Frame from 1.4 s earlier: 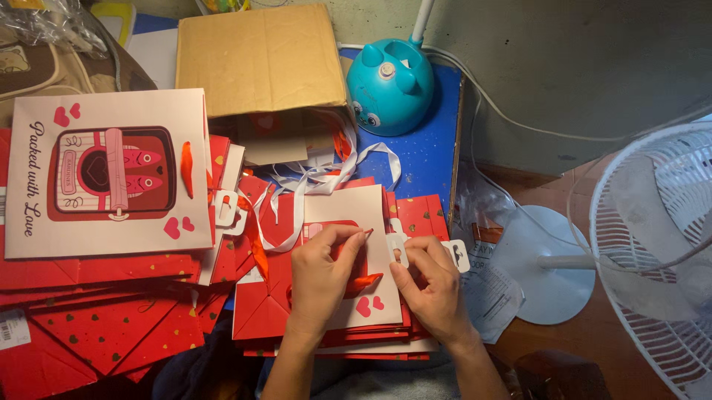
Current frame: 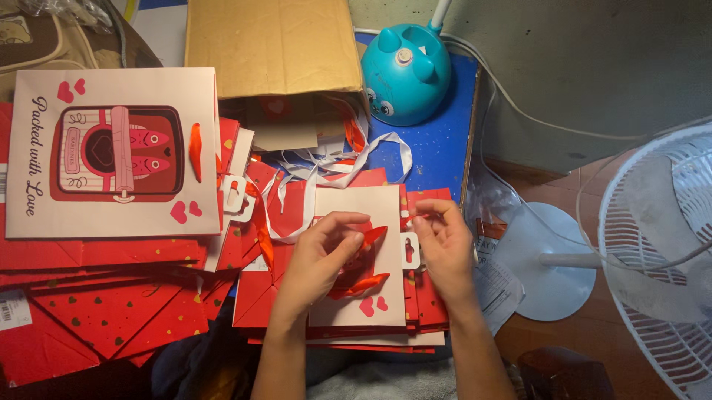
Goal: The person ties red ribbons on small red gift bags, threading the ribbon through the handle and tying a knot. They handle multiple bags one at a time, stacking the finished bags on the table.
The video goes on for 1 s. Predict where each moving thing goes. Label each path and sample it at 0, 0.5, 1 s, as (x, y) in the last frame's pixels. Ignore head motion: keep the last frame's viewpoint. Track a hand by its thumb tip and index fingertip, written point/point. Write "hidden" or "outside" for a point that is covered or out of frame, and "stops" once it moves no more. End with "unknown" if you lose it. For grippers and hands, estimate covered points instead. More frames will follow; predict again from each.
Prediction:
red ribbon handle: (347, 270) (327, 255) (333, 249)
left hand: (360, 236)/(367, 220) (304, 223)/(311, 206) (313, 226)/(314, 205)
right hand: (419, 219)/(420, 207) (412, 231)/(403, 218) (406, 230)/(403, 226)

